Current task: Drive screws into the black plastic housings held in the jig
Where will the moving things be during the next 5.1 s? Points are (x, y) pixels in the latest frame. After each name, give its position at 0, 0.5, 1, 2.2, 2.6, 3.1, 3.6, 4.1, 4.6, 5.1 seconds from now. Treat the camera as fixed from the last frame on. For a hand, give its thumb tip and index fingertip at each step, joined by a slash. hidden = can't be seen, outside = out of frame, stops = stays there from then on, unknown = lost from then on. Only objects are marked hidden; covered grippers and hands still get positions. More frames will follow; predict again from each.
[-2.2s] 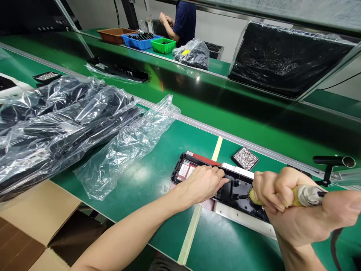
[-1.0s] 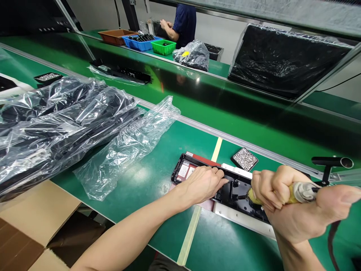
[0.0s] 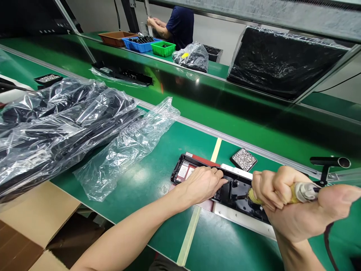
yellow-handled corded soldering iron: (279, 193) (282, 196) (284, 196) (281, 195) (281, 194) (280, 194) (284, 200) (307, 185) (292, 182) (285, 174)
right hand: outside/(286, 203) outside/(292, 208) outside/(295, 209) (354, 171)/(293, 205) (358, 172)/(291, 205) (346, 170)/(290, 204) (348, 188)/(296, 221) outside/(326, 191) outside/(307, 188) (349, 146)/(287, 177)

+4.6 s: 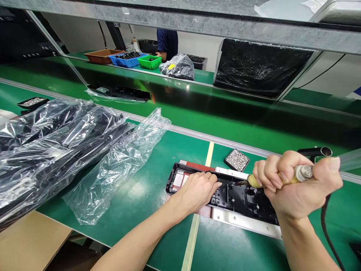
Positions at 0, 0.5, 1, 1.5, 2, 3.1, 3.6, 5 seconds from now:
yellow-handled corded soldering iron: (276, 178) (268, 171) (266, 168) (262, 169) (263, 170) (264, 167) (261, 167) (261, 168)
left hand: (219, 184)/(212, 186) (216, 182)/(210, 187) (213, 182)/(206, 187) (212, 182)/(204, 188) (212, 182)/(204, 189) (213, 183)/(206, 189) (219, 183)/(212, 186) (223, 183)/(216, 186)
right hand: (328, 147)/(291, 182) (313, 139)/(272, 173) (291, 146)/(257, 172) (274, 142)/(251, 169) (271, 142)/(253, 170) (279, 140)/(258, 169) (308, 134)/(270, 166) (291, 136)/(273, 169)

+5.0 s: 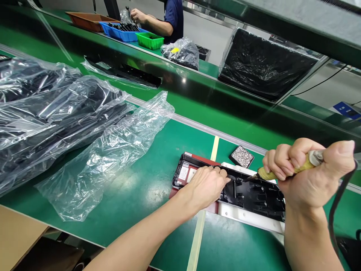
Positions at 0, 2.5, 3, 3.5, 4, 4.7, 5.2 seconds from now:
yellow-handled corded soldering iron: (289, 166) hidden hidden (278, 166) (286, 166) (290, 166) (292, 166)

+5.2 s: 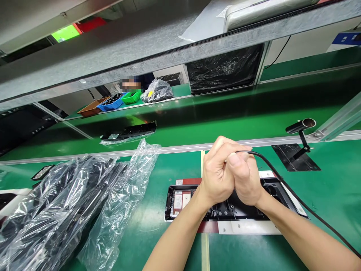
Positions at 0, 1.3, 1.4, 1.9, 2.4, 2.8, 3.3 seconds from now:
right hand: (224, 151)/(225, 174) (223, 152)/(231, 175) (223, 152)/(231, 175) (222, 153)/(229, 176) (221, 154)/(231, 176) (222, 154)/(229, 176) (221, 155)/(233, 176)

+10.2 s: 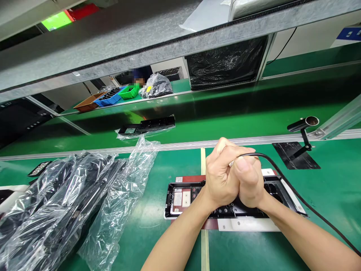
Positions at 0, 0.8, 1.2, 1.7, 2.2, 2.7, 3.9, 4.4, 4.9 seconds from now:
left hand: (251, 160)/(256, 155) (249, 160)/(257, 155) (248, 160)/(256, 156) (248, 160)/(256, 155) (251, 162)/(260, 155) (220, 165)/(220, 130) (226, 195)/(216, 196) stops
right hand: (229, 154)/(240, 177) (227, 155)/(241, 181) (227, 154)/(241, 180) (227, 154)/(240, 181) (243, 160)/(235, 178) (244, 149)/(237, 175) (241, 145)/(244, 173) (240, 145)/(245, 173) (240, 148)/(244, 175)

